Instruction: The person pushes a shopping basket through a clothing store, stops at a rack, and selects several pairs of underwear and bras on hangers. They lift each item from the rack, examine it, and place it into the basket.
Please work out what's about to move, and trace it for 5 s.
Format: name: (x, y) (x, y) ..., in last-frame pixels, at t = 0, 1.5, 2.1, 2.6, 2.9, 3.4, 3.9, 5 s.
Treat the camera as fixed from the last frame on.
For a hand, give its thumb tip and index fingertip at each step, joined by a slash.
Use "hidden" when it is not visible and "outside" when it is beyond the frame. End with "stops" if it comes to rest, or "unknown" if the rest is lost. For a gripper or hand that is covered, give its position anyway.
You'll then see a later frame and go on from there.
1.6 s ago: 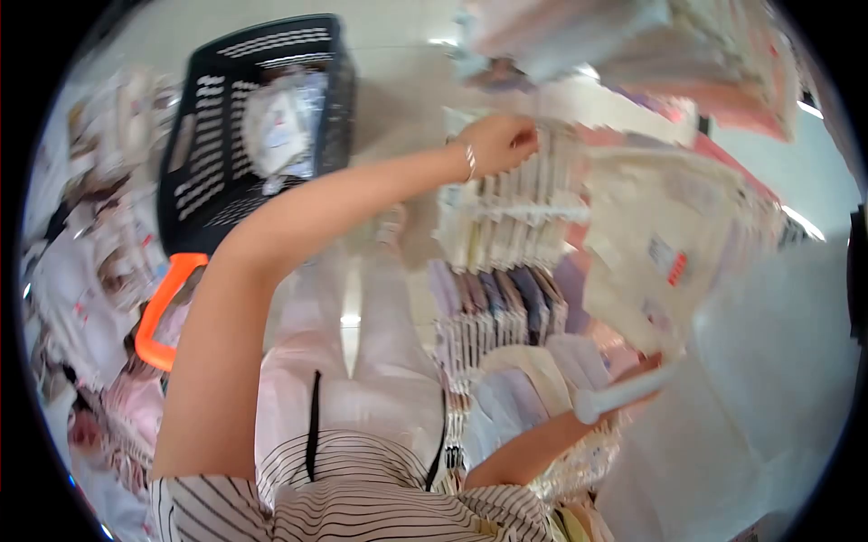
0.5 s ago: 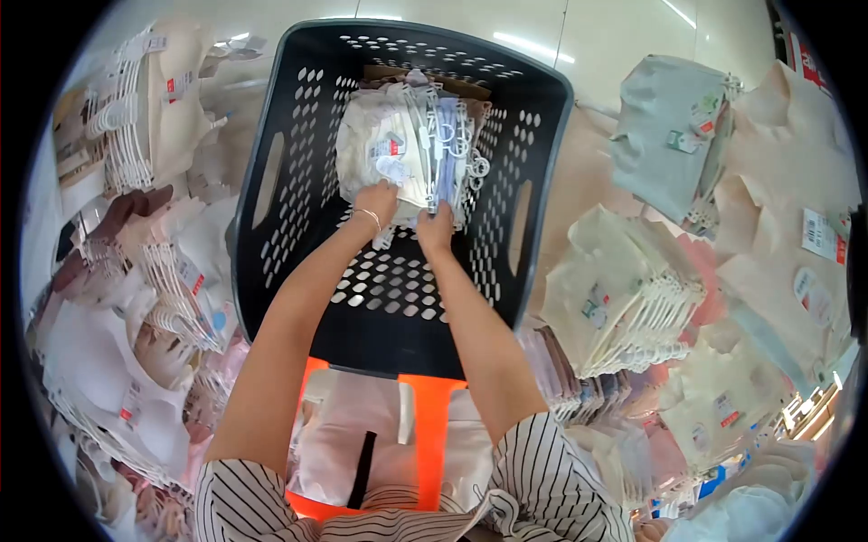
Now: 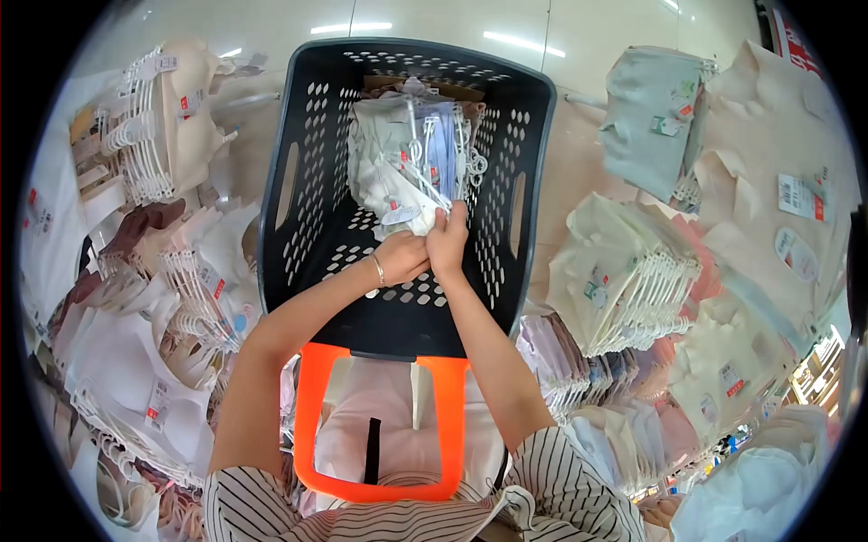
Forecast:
cream underwear on white hanger: (401, 194) (648, 452) (701, 462) (665, 470) (705, 493) (709, 427) (706, 402) (766, 417)
pale green underwear on white hanger: (380, 135) (562, 368) (634, 363) (636, 364) (711, 386) (725, 348) (746, 347) (701, 401)
left hand: (429, 261)/(423, 257) (608, 363)/(615, 358) (636, 405)/(647, 393) (659, 404)/(669, 392) (694, 481)/(684, 455) (751, 388)/(746, 376) (758, 390)/(762, 378) (751, 422)/(761, 403)
right hand: (442, 211)/(448, 205) (647, 420)/(639, 409) (659, 471)/(658, 461) (661, 481)/(661, 474) (668, 483)/(664, 473) (693, 446)/(692, 439) (700, 433)/(695, 431) (693, 465)/(690, 458)

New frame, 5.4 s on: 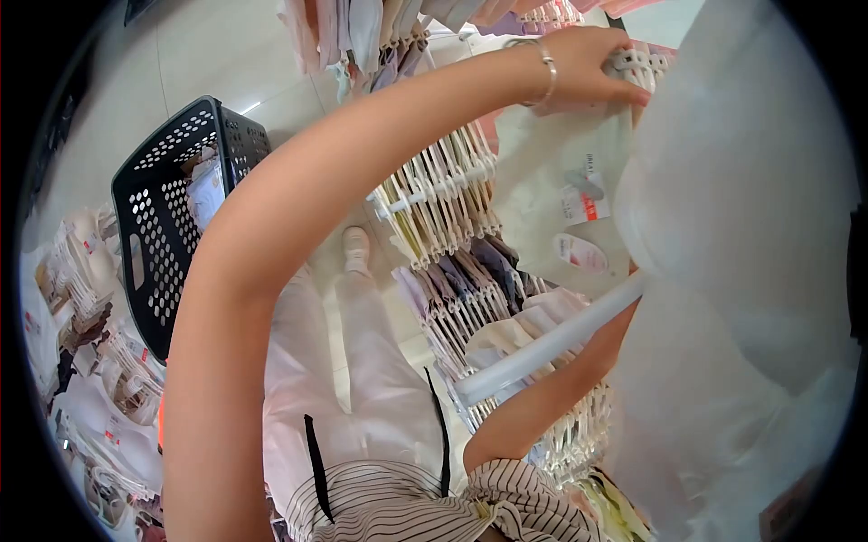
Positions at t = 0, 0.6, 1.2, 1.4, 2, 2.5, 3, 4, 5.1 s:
pale green underwear on white hanger: (570, 190) (551, 160) (551, 160) (551, 160) (551, 160) (551, 160) (551, 160) hidden hidden
lavender underwear on white hanger: (205, 190) (205, 190) (205, 190) (194, 204) (117, 178) (153, 285) (477, 279) (566, 182) (535, 152)
left hand: (649, 109)/(628, 63) (329, 116)/(342, 108) (246, 225)/(236, 224) (251, 216)/(249, 221) (171, 234)/(170, 230) (176, 255)/(180, 219) (406, 207)/(386, 182) (604, 98)/(589, 56) (216, 213)/(207, 208)
right hand: (637, 282)/(634, 273) (653, 303)/(661, 300) (203, 281)/(190, 271) (207, 258)/(202, 242) (193, 263)/(191, 237) (322, 402)/(319, 368) (520, 412)/(526, 381) (608, 296)/(619, 296) (228, 255)/(225, 241)

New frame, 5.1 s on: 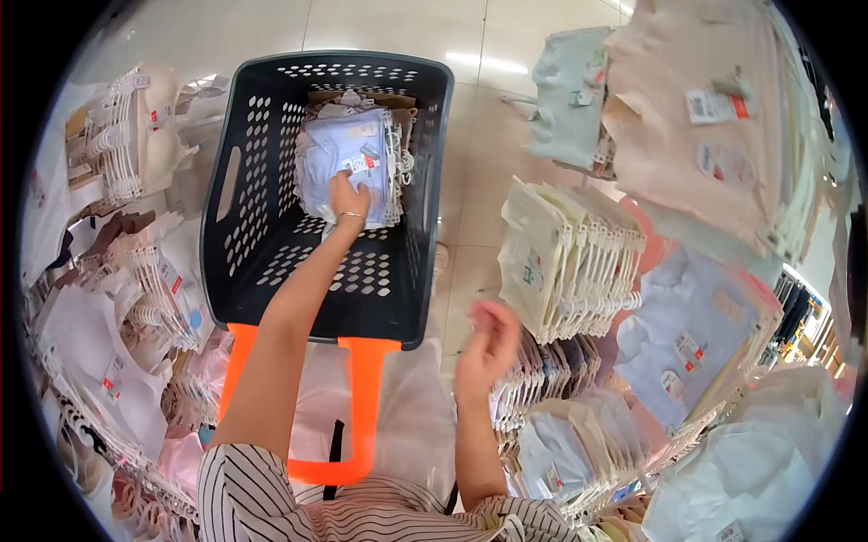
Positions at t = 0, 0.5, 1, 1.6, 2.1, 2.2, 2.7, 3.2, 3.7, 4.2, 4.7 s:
bunch of lavender and cream underwear on hangers: (346, 160) (350, 166) (345, 176) (346, 189) (321, 192) (338, 222) (525, 374) (607, 407) (633, 392) (653, 358) (660, 342)
left hand: (358, 184)/(349, 172) (334, 205)/(322, 200) (344, 237)/(337, 240) (331, 258)/(325, 256) (301, 176)/(278, 135) (313, 180)/(289, 115) (590, 384)/(603, 365) (655, 484)/(697, 409) (715, 433)/(738, 390) (749, 369)/(766, 338) (748, 350)/(765, 315)
right hand: (483, 315)/(487, 301) (368, 199)/(399, 190) (368, 203)/(375, 203) (365, 214)/(375, 205) (349, 280)/(350, 270) (380, 335)/(377, 326) (582, 449)/(594, 436) (632, 465)/(643, 457) (642, 465)/(656, 452) (680, 427)/(692, 414) (697, 417)/(706, 411)

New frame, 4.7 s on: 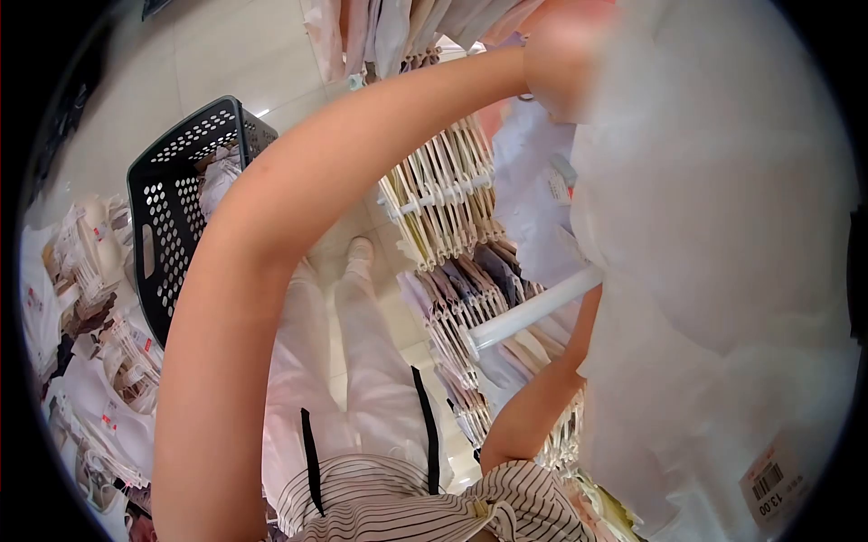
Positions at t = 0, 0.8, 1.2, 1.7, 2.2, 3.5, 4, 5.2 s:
bunch of lavender and cream underwear on hangers: (540, 196) (550, 182) (536, 177) stops
bunch of pale pink underwear on hangers: (217, 183) (217, 183) (217, 183) (216, 205) (217, 215) (230, 253) (438, 275) (533, 204)
left hand: (629, 112)/(629, 62) (356, 160)/(350, 133) (216, 231)/(210, 224) (242, 254)/(237, 242) (235, 255)/(236, 251) (178, 209)/(196, 172) (329, 172)/(394, 178) (576, 73)/(560, 97)
right hand: (630, 259)/(643, 244) (574, 280)/(591, 268) (242, 267)/(233, 250) (253, 210)/(263, 196) (248, 221)/(251, 210) (305, 318)/(314, 295) (517, 351)/(534, 327) (606, 275)/(632, 267)

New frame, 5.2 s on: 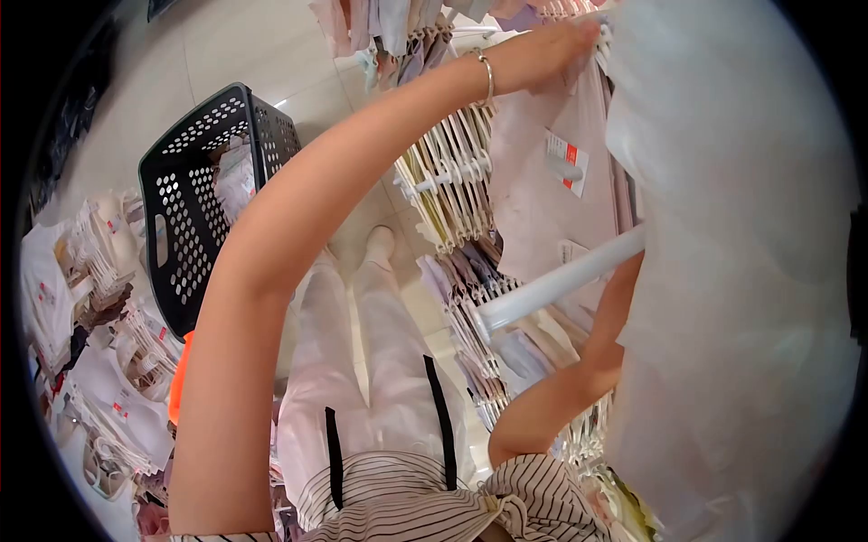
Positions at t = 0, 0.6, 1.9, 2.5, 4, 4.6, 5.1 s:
bunch of pale pink underwear on hangers: (556, 176) (553, 179) (503, 139) (503, 139) (503, 139) hidden hidden
second bunch of pale pink underwear on hangers: (236, 180) (236, 180) (258, 205) (250, 201) (431, 287) (432, 222) (551, 134)
left hand: (594, 34)/(579, 64) (476, 109)/(464, 98) (260, 236)/(254, 236) (258, 239)/(251, 241) (303, 350)/(325, 266) (479, 67)/(438, 48) (341, 171)/(344, 143)
right hand: (637, 255)/(665, 247) (613, 301)/(625, 307) (280, 208)/(294, 199) (267, 198)/(280, 189) (551, 409)/(571, 378) (619, 349)/(621, 297) (601, 207)/(622, 202)

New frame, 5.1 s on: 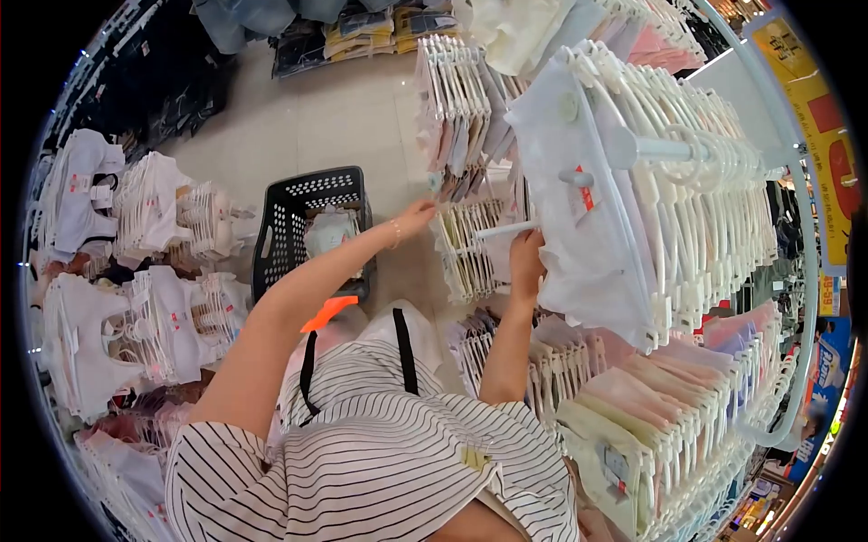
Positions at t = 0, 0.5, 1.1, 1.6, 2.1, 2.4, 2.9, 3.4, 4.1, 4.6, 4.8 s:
second bunch of pale pink underwear on hangers: (522, 217) (493, 216) (503, 222) stops
bunch of pale green and cream underwear on hangers: (331, 233) (331, 233) (331, 233) (331, 233) (334, 247) (331, 241) (289, 232) (312, 233) (319, 234) (357, 259) (392, 256)
left hand: (435, 209)/(435, 204) (318, 263)/(323, 267) (314, 261)/(315, 265) (327, 262)/(328, 267) (334, 256)/(323, 262) (326, 268)/(322, 268) (310, 251)/(308, 253) (311, 182)/(315, 185) (297, 183)/(312, 200) (331, 212)/(343, 203) (382, 188)/(383, 197)
right hand: (530, 232)/(541, 231) (534, 253)/(544, 245) (461, 250)/(475, 235) (346, 258)/(351, 258) (352, 258)/(359, 259) (339, 241)/(344, 243) (296, 229)/(302, 226) (328, 236)/(332, 233) (335, 251)/(338, 244) (359, 303)/(372, 286) (385, 310)/(398, 304)

